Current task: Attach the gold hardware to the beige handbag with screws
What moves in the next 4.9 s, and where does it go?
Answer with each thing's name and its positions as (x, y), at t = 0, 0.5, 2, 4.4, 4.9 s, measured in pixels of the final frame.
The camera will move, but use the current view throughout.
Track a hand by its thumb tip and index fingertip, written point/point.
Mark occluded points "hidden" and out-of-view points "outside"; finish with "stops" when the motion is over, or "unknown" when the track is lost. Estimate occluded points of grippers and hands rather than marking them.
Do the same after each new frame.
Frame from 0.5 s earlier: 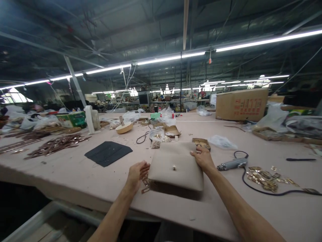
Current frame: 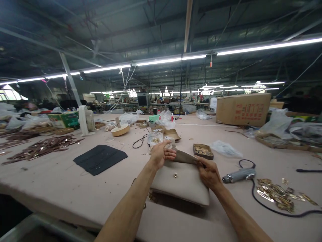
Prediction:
beige handbag: (180, 178) (183, 176) (184, 176) (188, 182) (187, 183)
left hand: (167, 139)/(171, 143) (179, 155)/(176, 151) (178, 152)/(179, 154) (181, 160)/(179, 159) (181, 160)/(178, 160)
right hand: (196, 162)/(192, 158) (198, 161)/(194, 158) (202, 161)/(197, 159) (250, 182)/(257, 183) (252, 173)/(257, 176)

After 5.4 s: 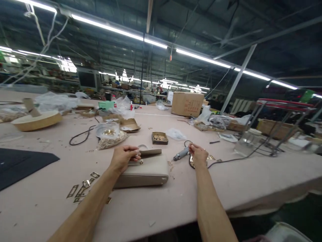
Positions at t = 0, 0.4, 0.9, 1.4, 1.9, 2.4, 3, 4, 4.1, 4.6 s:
gold lock plate: (190, 146) (190, 144) (177, 144) (137, 152) (140, 150) (140, 151) (140, 153) stops
left hand: (140, 151)/(138, 150) (140, 152)/(138, 150) (139, 151)/(137, 151) (142, 154)/(141, 152) (142, 155)/(142, 153) (142, 155)/(140, 153) (142, 159)/(142, 154) (141, 161)/(140, 151) (141, 162)/(141, 151) (140, 156)/(140, 151)
right hand: (190, 143)/(191, 143) (190, 144)/(192, 144) (176, 144)/(178, 143) (139, 153)/(139, 148) (140, 154)/(142, 148) (142, 149)/(142, 148) (140, 152)/(140, 152) stops

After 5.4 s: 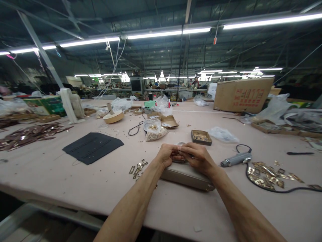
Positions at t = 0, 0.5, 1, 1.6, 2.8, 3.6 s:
gold lock plate: (180, 149) (184, 149) (183, 152) (183, 148) (186, 152) (187, 152)
left hand: (180, 150)/(182, 149) (184, 146)/(185, 147) (181, 148)/(185, 150) (185, 150)/(185, 148) (190, 154)/(185, 151) (188, 153)/(186, 152)
right hand: (184, 154)/(178, 150) (187, 148)/(184, 148) (185, 150)/(182, 148) (187, 147)/(185, 147) stops

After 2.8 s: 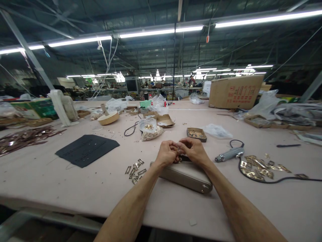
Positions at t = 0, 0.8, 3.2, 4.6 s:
beige handbag: (184, 174) (184, 175) (183, 166) (181, 166)
left hand: (184, 151)/(179, 149) (182, 151)/(180, 150) (175, 141)/(170, 143) (173, 143)/(169, 143)
right hand: (179, 143)/(179, 146) (179, 144)/(180, 146) (232, 135)/(236, 136) (162, 193)/(160, 193)

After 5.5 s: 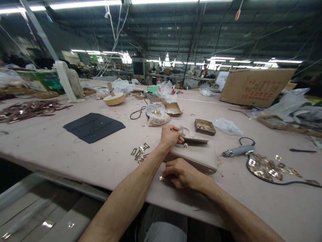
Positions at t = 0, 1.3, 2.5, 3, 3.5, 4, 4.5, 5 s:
left hand: (184, 132)/(180, 131) (189, 140)/(193, 140) (192, 140)/(193, 141) stops
right hand: (170, 177)/(166, 182) (195, 132)/(193, 131) (194, 135)/(190, 138) (195, 135)/(191, 136) (194, 136)/(189, 137) (193, 133)/(191, 132) (195, 139)/(192, 135) (193, 135)/(190, 133)

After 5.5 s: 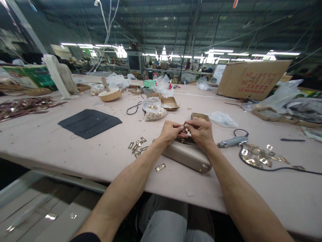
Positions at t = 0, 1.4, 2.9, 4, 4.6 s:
beige handbag: (185, 155) (185, 154) (188, 159) (187, 144) (186, 145)
gold slotted backing plate: (186, 130) (184, 129) (188, 130) (180, 120) (181, 120)
left hand: (189, 127)/(187, 129) (185, 131)/(186, 134) (192, 130)/(191, 135) (182, 122)/(182, 124) (184, 123)/(183, 125)
right hand: (186, 125)/(184, 124) (185, 125)/(182, 127) (188, 126)/(183, 128) (245, 131)/(253, 135) (231, 136)/(237, 135)

